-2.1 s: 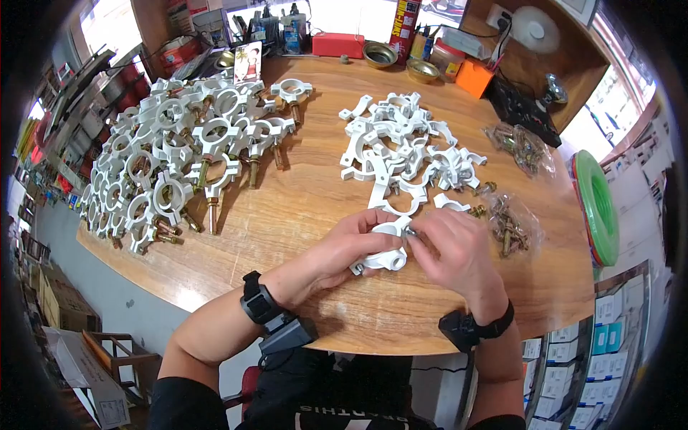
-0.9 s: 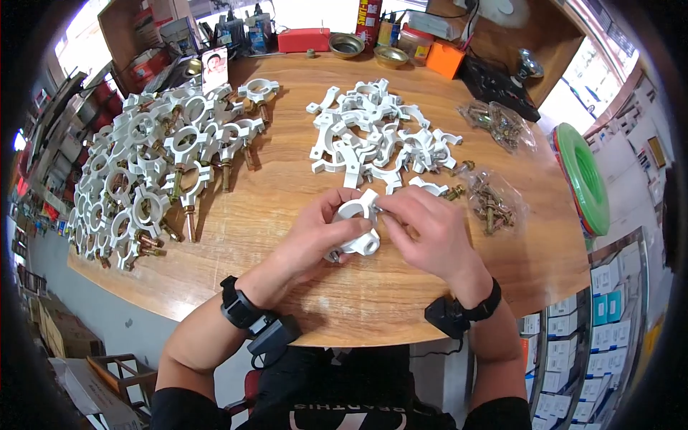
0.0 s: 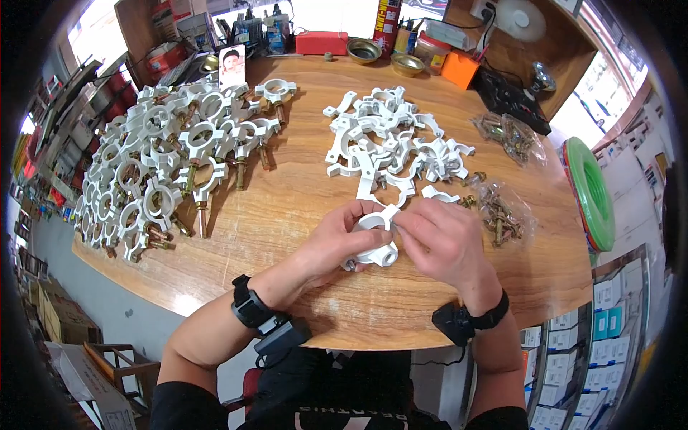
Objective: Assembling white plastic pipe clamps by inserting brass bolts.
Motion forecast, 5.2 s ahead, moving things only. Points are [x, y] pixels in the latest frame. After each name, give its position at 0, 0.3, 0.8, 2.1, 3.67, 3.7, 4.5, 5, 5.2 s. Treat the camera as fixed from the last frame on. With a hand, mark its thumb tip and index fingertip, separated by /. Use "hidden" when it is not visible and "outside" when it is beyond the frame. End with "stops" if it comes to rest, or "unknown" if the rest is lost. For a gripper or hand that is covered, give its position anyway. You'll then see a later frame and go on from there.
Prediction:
white plastic pipe clamp: [375, 235] [376, 230] [374, 231] [371, 225] [365, 240] [366, 240] [370, 231] [364, 226] [342, 237]
brass expansion bolt: [468, 201] [468, 201] [468, 201] [424, 212] [391, 194] [392, 194] [388, 192] [378, 185] [353, 190]
small silver screw: [394, 225] [401, 215] [401, 212] [396, 208] [398, 240] [399, 239] hidden hidden hidden
left hand: [387, 234]/[386, 218] [392, 232]/[386, 211] [382, 223]/[380, 204] [369, 207]/[374, 200] [353, 184]/[371, 168] [353, 183]/[373, 172] [360, 183]/[375, 175] [348, 181]/[362, 168] [317, 186]/[340, 174]
right hand: [406, 226]/[407, 220] [402, 224]/[411, 218] [402, 216]/[403, 218] [423, 198]/[422, 197] [402, 209]/[407, 190] [404, 208]/[408, 190] [406, 203]/[404, 184] [407, 195]/[395, 187] [396, 167]/[380, 198]

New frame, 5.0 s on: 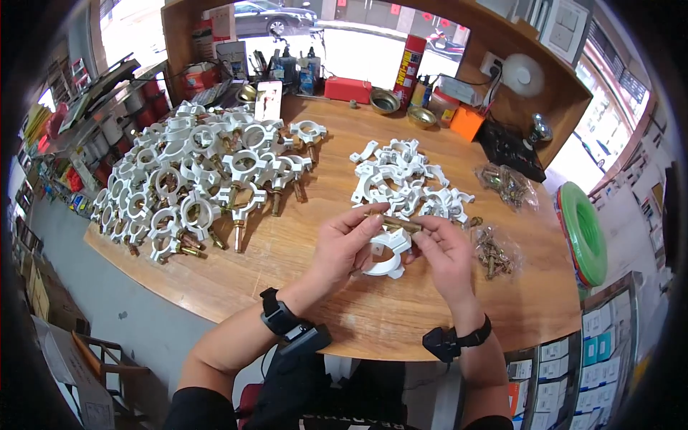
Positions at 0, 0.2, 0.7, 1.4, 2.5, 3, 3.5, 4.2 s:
white plastic pipe clamp: [386, 253] [372, 258] [253, 270] [237, 257] [246, 268] [240, 258] stops
brass expansion bolt: [399, 223] [382, 224] [273, 248] [257, 233] [267, 251] [258, 245] stops
left hand: [377, 217]/[387, 208] [358, 219]/[372, 211] [256, 229]/[276, 236] [243, 221]/[264, 223] [250, 237]/[272, 239] [245, 229]/[266, 237] stops
right hand: [420, 231]/[411, 224] [415, 209]/[400, 232] [306, 99]/[299, 90] [292, 95]/[282, 87] [296, 106]/[283, 100] [298, 119]/[288, 116] [303, 128]/[289, 126] [299, 122]/[280, 126]

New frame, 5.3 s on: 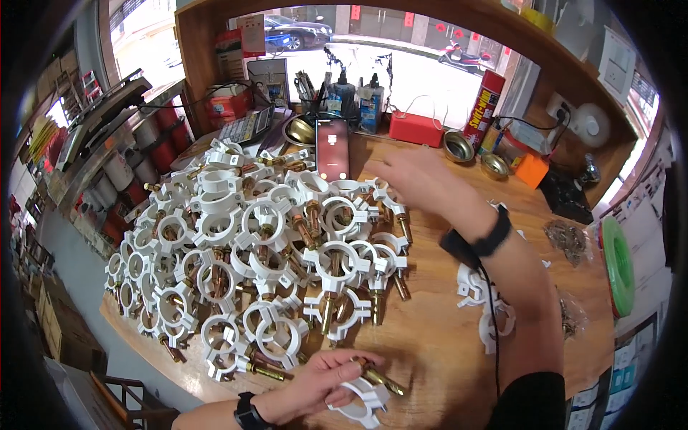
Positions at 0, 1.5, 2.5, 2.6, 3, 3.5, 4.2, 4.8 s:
white plastic pipe clamp: [359, 400] [469, 379] [418, 402] [413, 402] [423, 406] [423, 401] [424, 402] [414, 399]
brass expansion bolt: [382, 379] [490, 348] [447, 375] [445, 375] [452, 383] [450, 377] [450, 380] [444, 367]
small silver screw: hidden [492, 373] [446, 403] [443, 402] hidden hidden hidden [444, 398]
left hand: [355, 367]/[381, 361] [472, 344]/[481, 336] [429, 363]/[424, 386] [425, 363]/[423, 386] [430, 372]/[435, 387] [425, 368]/[432, 385] [424, 371]/[432, 385] [420, 360]/[425, 380]
right hand: [393, 184]/[367, 168] [498, 355]/[499, 343] [452, 228]/[438, 213] [410, 197]/[385, 182] [377, 172]/[345, 172] [373, 171]/[342, 170] [374, 171]/[348, 172] [405, 177]/[406, 173]

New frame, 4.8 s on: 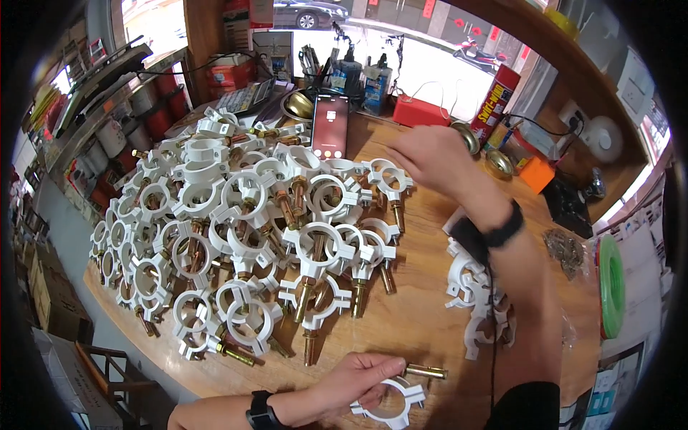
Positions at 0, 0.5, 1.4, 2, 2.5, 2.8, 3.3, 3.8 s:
white plastic pipe clamp: [388, 401] [389, 400] [426, 406] [434, 403] [422, 411] [420, 417] [421, 413] [418, 351]
brass expansion bolt: [424, 371] [426, 369] [462, 378] [467, 362] [464, 383] [463, 387] [468, 373] [478, 374]
small silver screw: [420, 404] [421, 401] [456, 409] [461, 405] [449, 419] [445, 428] [447, 420] [439, 327]
left hand: [399, 361]/[402, 382] [403, 357]/[405, 381] [439, 366]/[444, 381] [447, 366]/[448, 379] [441, 364]/[441, 381] [442, 373]/[435, 393] [439, 375]/[444, 381] [413, 333]/[428, 329]
right hand: [404, 161]/[405, 157] outside [470, 387]/[480, 372] [475, 375]/[485, 363] [465, 392]/[485, 380] [464, 396]/[476, 383] [473, 382]/[489, 368] [484, 386]/[499, 374]

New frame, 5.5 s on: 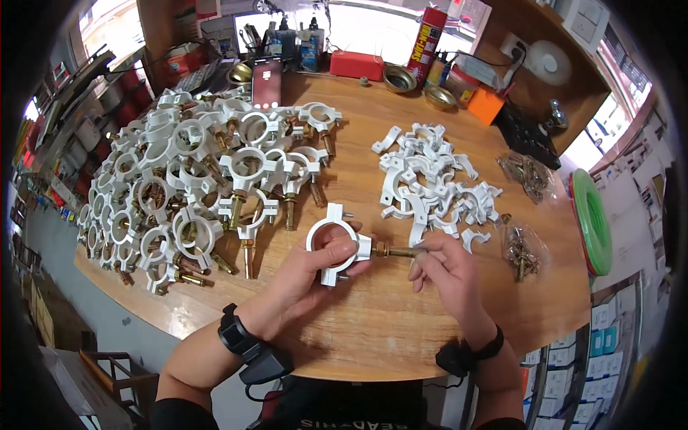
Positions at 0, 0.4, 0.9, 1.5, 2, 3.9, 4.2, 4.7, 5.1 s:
brass expansion bolt: [398, 252] [397, 253] [397, 258] [395, 257] [397, 255] [378, 263] [378, 266] [375, 262] [375, 259]
left hand: [351, 242]/[356, 232] [351, 242]/[357, 230] [353, 244]/[356, 241] [352, 242]/[357, 234] [350, 240]/[356, 234] [322, 224]/[343, 238] [320, 221]/[336, 238] [317, 219]/[327, 237] [317, 218]/[327, 237]

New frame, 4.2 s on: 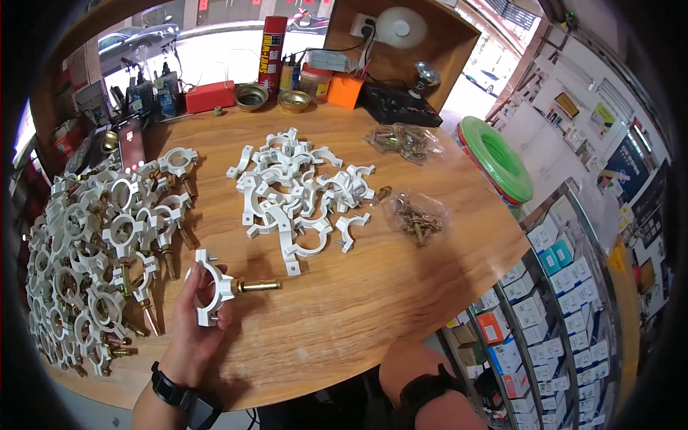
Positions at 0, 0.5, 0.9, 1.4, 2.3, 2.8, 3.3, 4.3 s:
left hand: [190, 263]/[210, 273] [187, 262]/[201, 276] [186, 261]/[201, 275] [190, 262]/[217, 268] [196, 266]/[222, 271] [198, 267]/[225, 272] [201, 268]/[227, 272] [203, 271]/[228, 275]

